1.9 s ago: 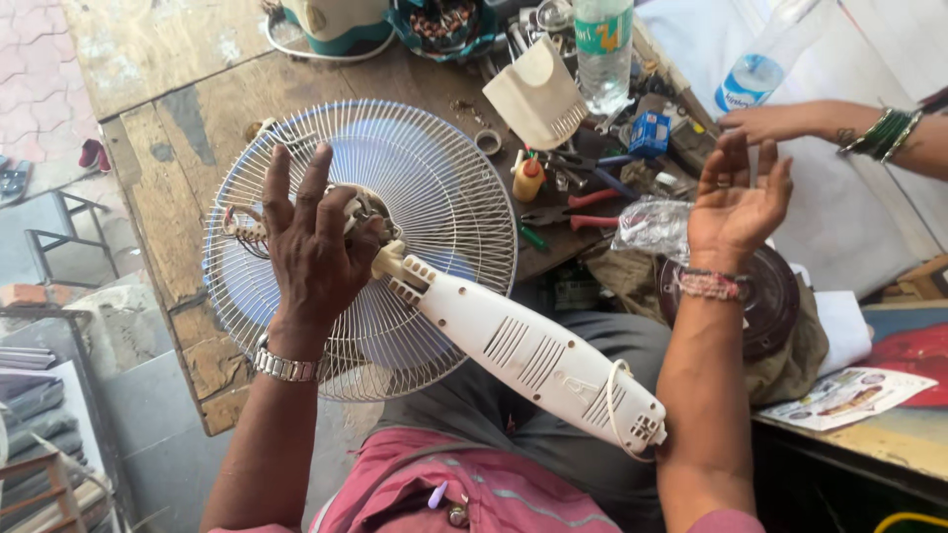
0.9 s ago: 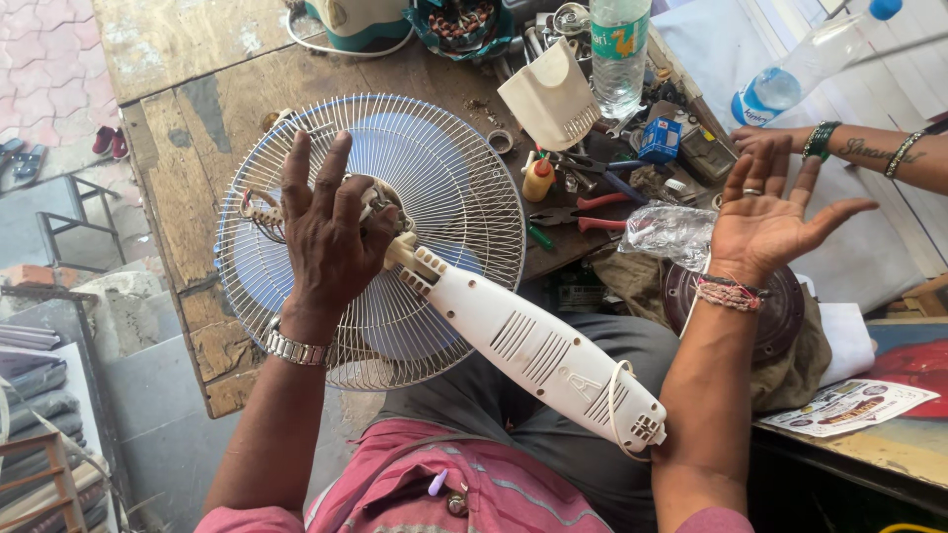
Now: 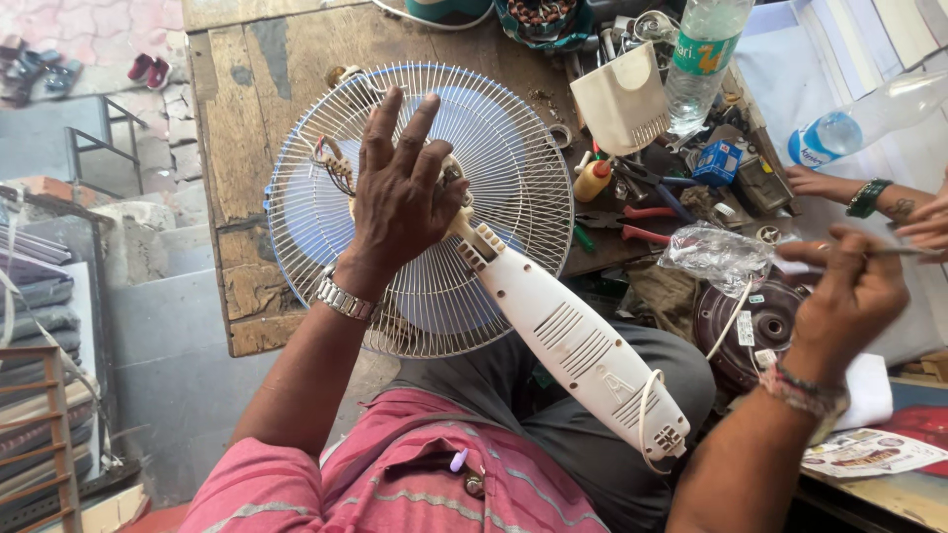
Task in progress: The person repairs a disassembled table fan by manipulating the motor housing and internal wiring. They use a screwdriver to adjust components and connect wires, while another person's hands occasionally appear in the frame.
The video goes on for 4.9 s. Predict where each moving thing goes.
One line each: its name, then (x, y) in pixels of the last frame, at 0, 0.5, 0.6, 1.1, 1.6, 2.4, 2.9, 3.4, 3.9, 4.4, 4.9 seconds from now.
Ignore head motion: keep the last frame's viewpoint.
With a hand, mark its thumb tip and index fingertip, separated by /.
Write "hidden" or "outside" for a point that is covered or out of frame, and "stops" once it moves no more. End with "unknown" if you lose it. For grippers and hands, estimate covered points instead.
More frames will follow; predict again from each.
long screwdriver with orange handle: (874, 252) (642, 486) (578, 470) (561, 315) (539, 274) (540, 260) (539, 263) (538, 263) (536, 261) (536, 264) (534, 256)
right hand: (847, 245)/(830, 236) (745, 434)/(718, 428) (627, 423)/(602, 428) (569, 370)/(590, 330) (560, 319)/(568, 284) (563, 302)/(578, 272) (564, 302)/(572, 284) (561, 304)/(575, 282) stops

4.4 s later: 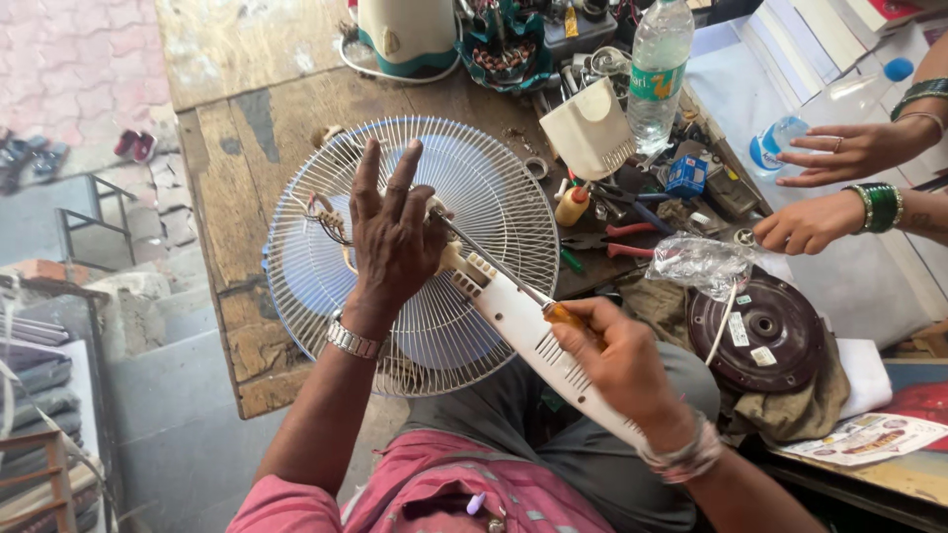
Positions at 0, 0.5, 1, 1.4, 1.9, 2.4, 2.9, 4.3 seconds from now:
long screwdriver with orange handle: (527, 290) (524, 283) (525, 285) (525, 277) (523, 278) (522, 277) stops
left hand: (437, 217)/(428, 201) (438, 212)/(428, 203) (441, 207)/(431, 200) (441, 196)/(430, 192) stops

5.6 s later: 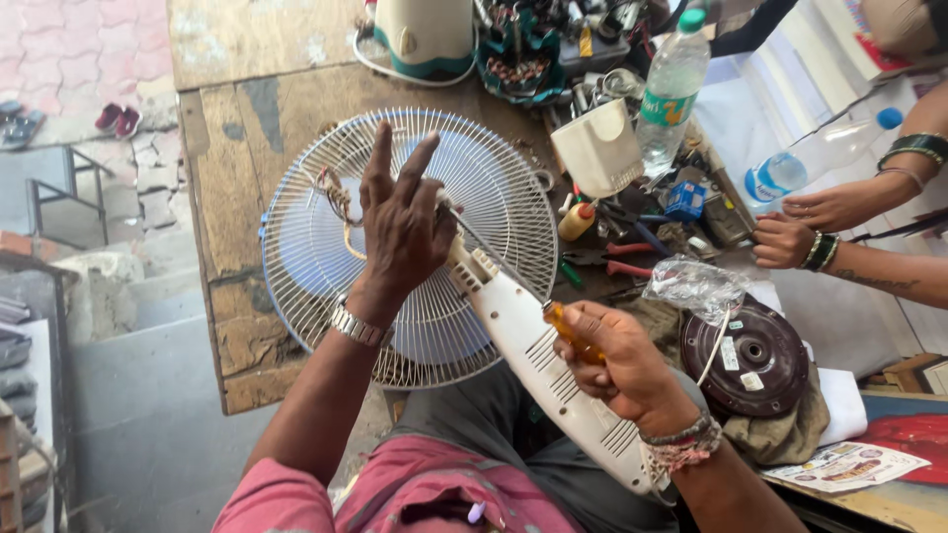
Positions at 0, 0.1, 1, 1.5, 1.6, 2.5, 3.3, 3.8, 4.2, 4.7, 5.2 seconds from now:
left hand: (446, 205)/(437, 201) (446, 200)/(437, 199) (443, 215)/(418, 156) (446, 211)/(426, 189) stops
right hand: (562, 324)/(558, 311) (559, 330)/(563, 308) (543, 339)/(559, 308) (537, 340)/(535, 301) (537, 340)/(533, 302) (548, 330)/(556, 305) (543, 332)/(558, 303) (543, 333)/(560, 304) (557, 321)/(562, 297) (552, 317)/(556, 298) (550, 303)/(544, 303)

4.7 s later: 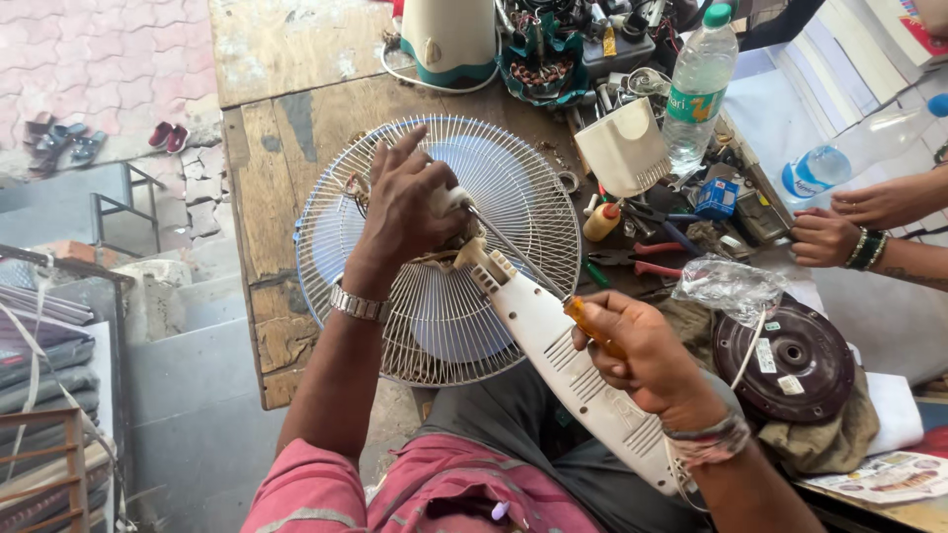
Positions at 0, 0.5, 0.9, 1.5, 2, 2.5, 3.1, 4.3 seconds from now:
long screwdriver with orange handle: (547, 281) (545, 279) (536, 287) (540, 287) (544, 289) (546, 292) (546, 289) (765, 259)
right hand: (576, 318)/(581, 299) (575, 304)/(569, 304) (561, 337)/(579, 302) (563, 334)/(581, 302) (565, 339)/(585, 312) (576, 314)/(566, 320) (578, 306)/(571, 310) (720, 324)/(742, 312)

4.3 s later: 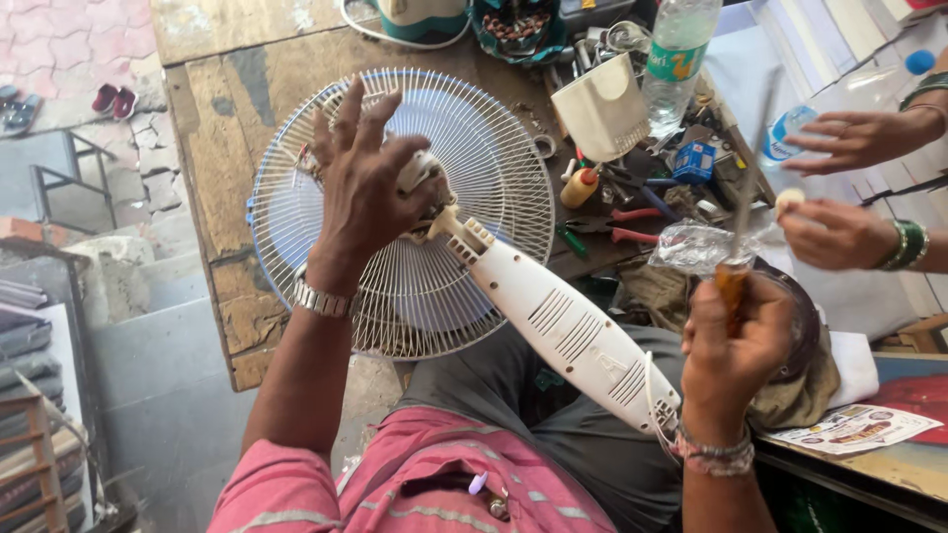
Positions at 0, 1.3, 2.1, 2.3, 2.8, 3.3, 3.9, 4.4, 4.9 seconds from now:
table fan with blue blades and white stand: (432, 224) (433, 224) (389, 190) (367, 176) (364, 176) (400, 231) (401, 232) (404, 230) (410, 226)
long screwdriver with orange handle: (742, 222) (680, 320) (494, 330) (416, 331) (549, 319) (572, 291) (583, 297) (589, 297) (675, 236)
left hand: (441, 179)/(424, 155) (496, 363)/(499, 358) (413, 230)/(410, 236) (388, 201)/(370, 215) (374, 219)/(329, 176) (355, 292)/(345, 232) (433, 169)/(399, 144) (430, 168)/(398, 147) (417, 177)/(393, 136)
right hand: (695, 289)/(717, 276) (671, 366)/(680, 343) (504, 389)/(508, 353) (435, 388)/(429, 352) (550, 364)/(548, 339) (574, 334)/(580, 311) (578, 338)/(590, 316) (586, 337)/(594, 315) (664, 271)/(682, 255)

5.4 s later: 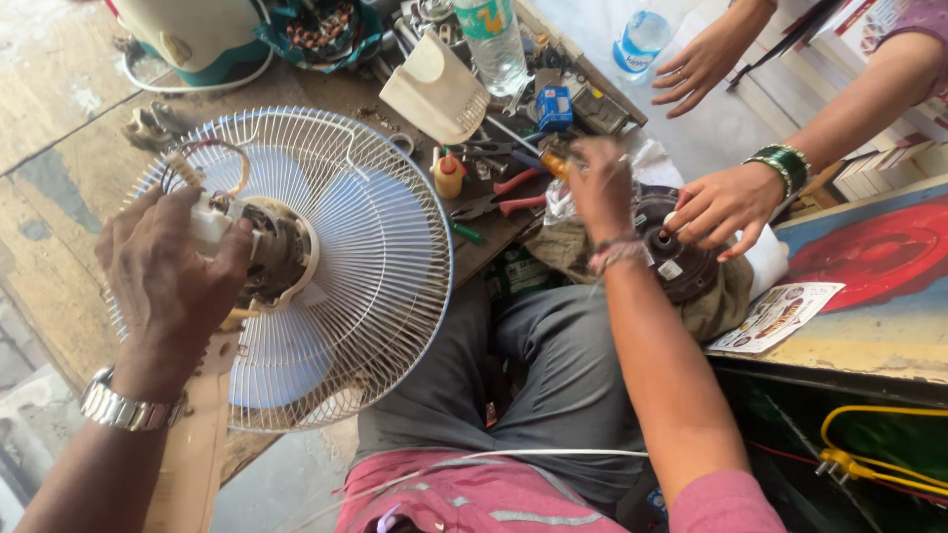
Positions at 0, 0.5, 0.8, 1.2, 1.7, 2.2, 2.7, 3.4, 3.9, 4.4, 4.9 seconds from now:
small metal box of nuts and screws: (600, 113) (593, 114) (608, 102) (522, 176) (511, 167) (520, 173) stops
left hand: (241, 228)/(201, 202) (240, 235)/(203, 201) (241, 240)/(203, 207) (231, 252)/(203, 216) (244, 234)/(200, 207) (239, 238)/(199, 207) (241, 235)/(200, 207) (240, 225)/(197, 205) stops
right hand: (570, 161)/(572, 146) (581, 131)/(593, 97) (602, 122)/(622, 91) (504, 206)/(524, 159) (505, 185)/(524, 146) (557, 158)/(559, 151) (519, 197)/(516, 180) (531, 168)/(530, 163) (527, 179)/(528, 172) (526, 180)/(515, 180) (527, 180)/(524, 171)

